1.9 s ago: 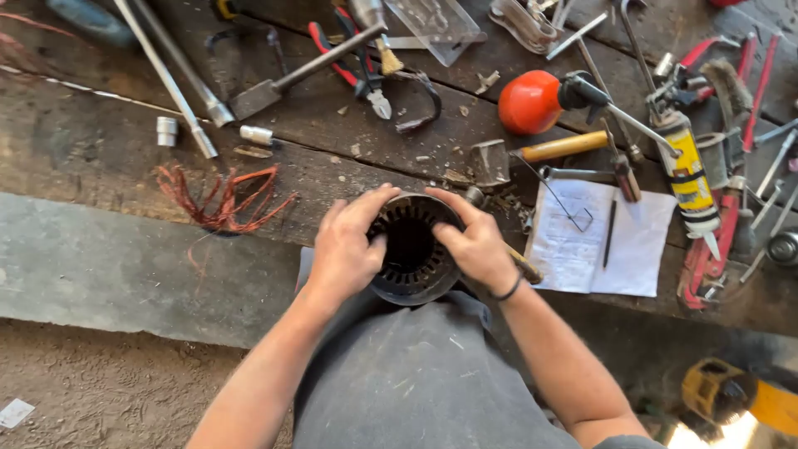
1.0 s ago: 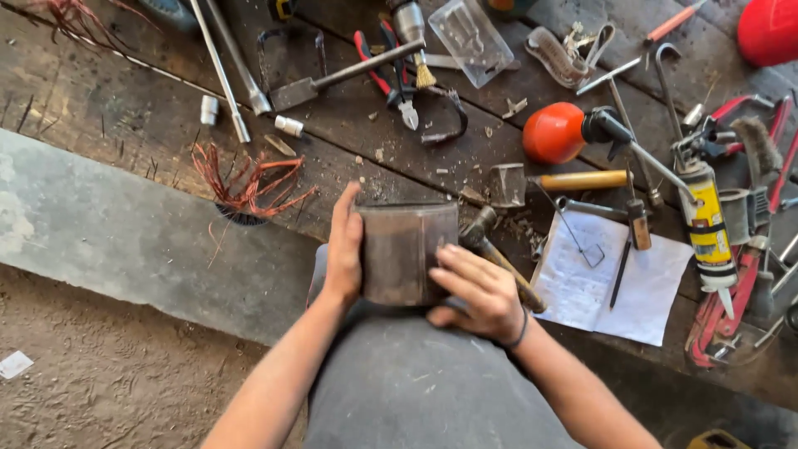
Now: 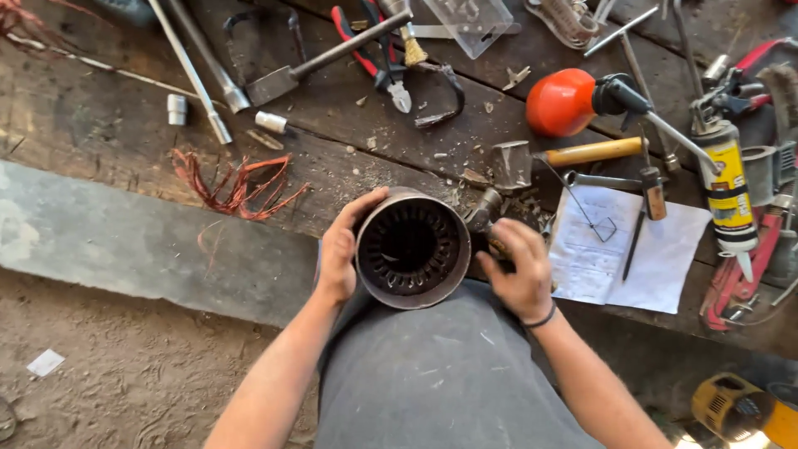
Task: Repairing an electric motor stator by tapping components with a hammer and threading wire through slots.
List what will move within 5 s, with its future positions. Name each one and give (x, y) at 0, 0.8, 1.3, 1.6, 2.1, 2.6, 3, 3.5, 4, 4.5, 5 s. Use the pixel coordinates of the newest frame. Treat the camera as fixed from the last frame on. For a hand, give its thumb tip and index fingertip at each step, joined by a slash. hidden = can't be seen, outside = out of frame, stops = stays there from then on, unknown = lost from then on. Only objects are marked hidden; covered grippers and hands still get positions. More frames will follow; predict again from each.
cylindrical metal motor stator: (413, 248) (406, 248) (404, 248) (402, 247) (403, 247) (400, 244) (400, 242) (415, 236) (414, 228) (418, 236) (404, 248)
ball-peen hammer with worn yellow handle: (501, 237) (497, 296) (447, 297) (446, 300) (427, 297) (416, 250) (457, 253) (446, 245) (495, 245) (494, 244) (481, 264)
left hand: (336, 231)/(380, 193) (359, 212)/(383, 197) (363, 212)/(383, 200) (357, 213)/(376, 201) (354, 214)/(374, 202) (351, 206)/(372, 195) (356, 188)/(382, 179) (367, 194)/(416, 178) (361, 203)/(404, 176) (426, 173)/(453, 172) (394, 197)/(431, 192)
right hand: (476, 255)/(494, 226) (507, 311)/(506, 280) (464, 313)/(452, 280) (467, 311)/(449, 283) (453, 304)/(433, 273) (441, 266)/(424, 225) (472, 270)/(467, 226) (454, 279)/(449, 228) (496, 285)/(503, 230) (494, 273)/(497, 227) (483, 295)/(489, 255)

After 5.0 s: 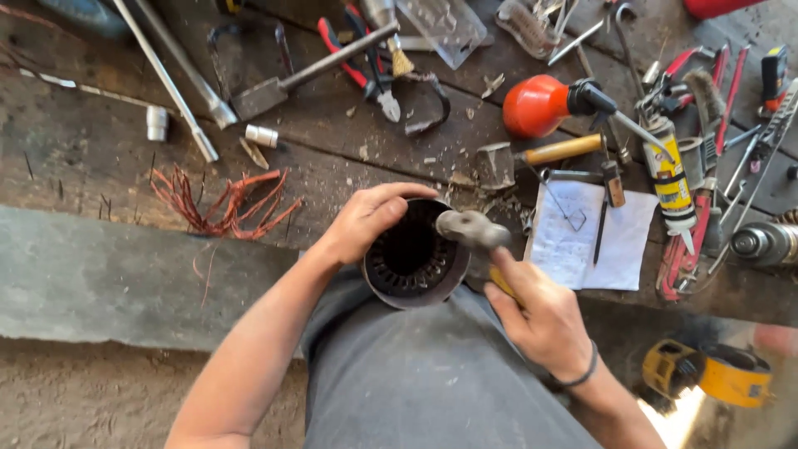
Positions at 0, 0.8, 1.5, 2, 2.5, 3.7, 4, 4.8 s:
ball-peen hammer with worn yellow handle: (494, 259) (502, 266) (491, 275) (481, 275) (472, 280) (489, 215) stops
left hand: (406, 204)/(434, 196) (360, 266)/(368, 217) (363, 259)/(372, 215) (370, 251)/(380, 212) (386, 202)/(405, 196) (355, 190)/(389, 183) (385, 251)/(379, 218) (453, 308)/(409, 283)
right hand: (493, 289)/(496, 250) (495, 294)/(498, 251) (490, 302)/(491, 268) (490, 305)/(485, 258) (482, 308)/(474, 264) (500, 233)/(497, 199) (501, 228)/(495, 205) (521, 242)/(513, 222)

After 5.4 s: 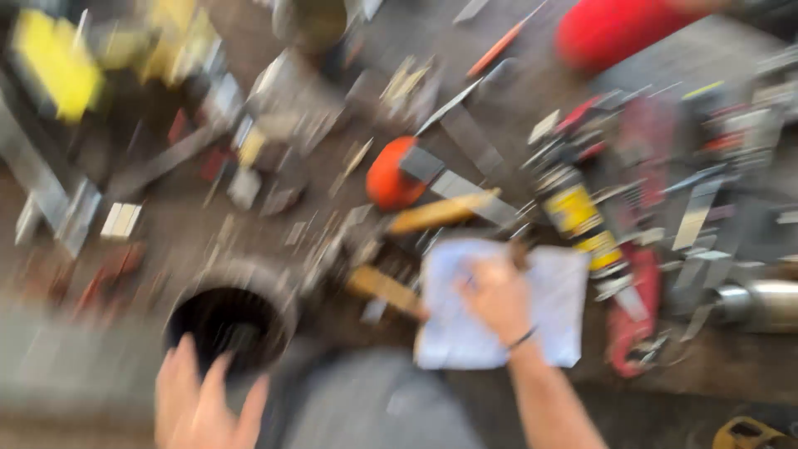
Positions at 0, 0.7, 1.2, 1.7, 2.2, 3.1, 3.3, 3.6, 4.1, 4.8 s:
cylindrical metal motor stator: (233, 322) (233, 322) (233, 322) (233, 322) (233, 322) (233, 322) (233, 322) (233, 322) (242, 334) (251, 333)
thin metal rod with bent loop handle: hidden hidden (287, 308) (271, 374) (249, 373) (191, 396) (213, 391) (247, 375) (259, 346) (230, 340)
right hand: (460, 283)/(465, 264) (445, 299)/(453, 303) (362, 351)/(356, 330) (344, 382)/(337, 373) (337, 355)/(308, 367) (247, 416)/(247, 430) (296, 402)/(274, 399) (320, 381)/(312, 377) (303, 338)/(308, 331) (276, 326)/(284, 317)

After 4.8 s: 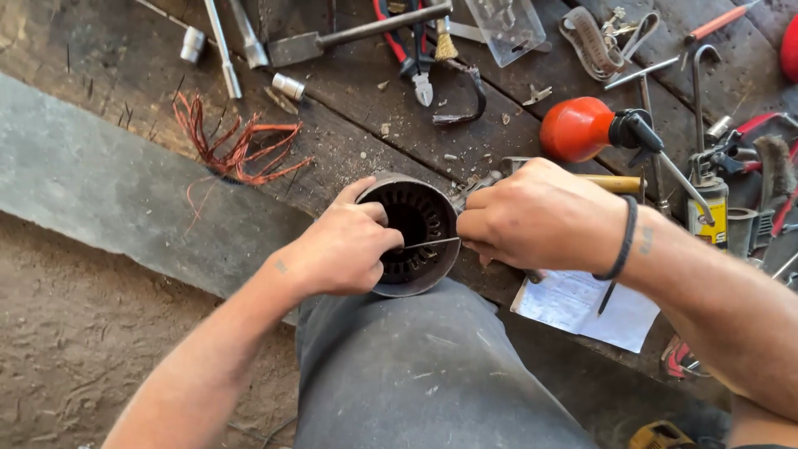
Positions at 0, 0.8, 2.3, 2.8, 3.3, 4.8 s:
thin metal rod with bent loop handle: (436, 242) (454, 281) (377, 312) (375, 307) (372, 307) hidden
left hand: (372, 255)/(382, 258) (389, 271)/(419, 272) (341, 331)/(384, 326) (337, 331)/(381, 326) (333, 333)/(380, 327) (350, 295)/(369, 301)
right hand: (478, 241)/(497, 237) (522, 313)/(502, 304) (336, 398)/(318, 434) (335, 393)/(312, 423) (329, 394)/(307, 422) unknown

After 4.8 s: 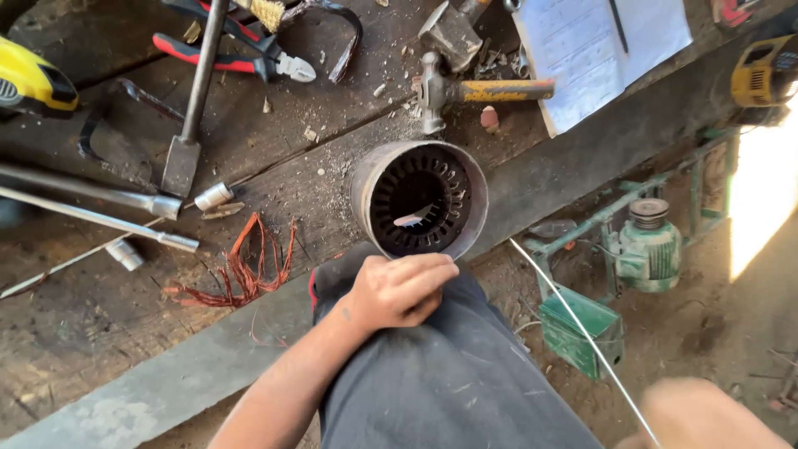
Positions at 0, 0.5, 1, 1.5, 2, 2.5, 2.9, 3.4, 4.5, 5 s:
thin metal rod with bent loop handle: hidden hidden (553, 288) (526, 292) (511, 263) (498, 244) (502, 253) (500, 243) (494, 235) (515, 218)
left hand: (437, 285)/(454, 274) (440, 276)/(458, 268) (463, 286)/(486, 259) (507, 277)/(519, 255) (475, 246)/(502, 238) (473, 243)/(501, 235) (501, 249)/(506, 243) (522, 268)/(503, 249) (514, 277)/(512, 248) (448, 210)/(450, 162)

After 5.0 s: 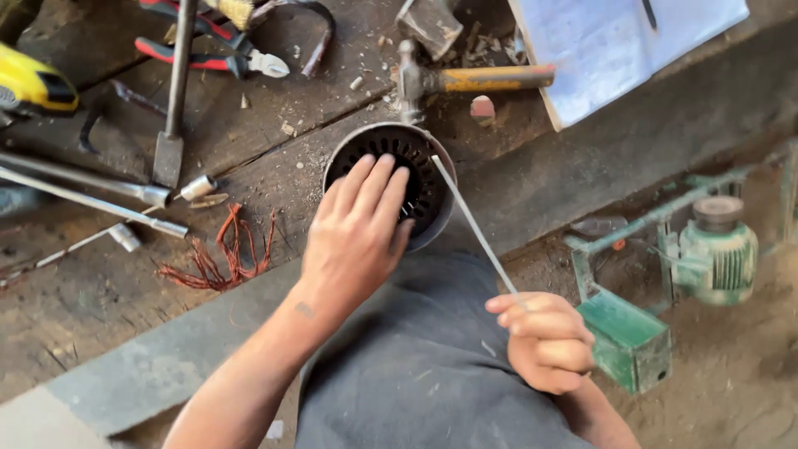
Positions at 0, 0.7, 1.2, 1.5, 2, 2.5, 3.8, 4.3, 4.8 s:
thin metal rod with bent loop handle: (476, 229) (511, 143) (445, 167) (446, 167) (442, 167) (445, 162) (406, 182) (366, 211) (369, 188)
left hand: (406, 219)/(403, 171) (400, 213)/(405, 204) (429, 179)/(399, 158) (427, 182)/(400, 156) (425, 183)/(400, 157) (422, 182)/(398, 157) (408, 189)/(385, 160) (404, 188)/(369, 163) (405, 202)/(399, 179)
right hand: (582, 383)/(535, 352) (720, 148)/(667, 164) (620, 173)/(580, 176) (615, 182)/(576, 188) (614, 179)/(575, 184) (608, 144)/(574, 165) (532, 218)/(535, 215) (403, 278)/(433, 255) (452, 321)/(481, 266)

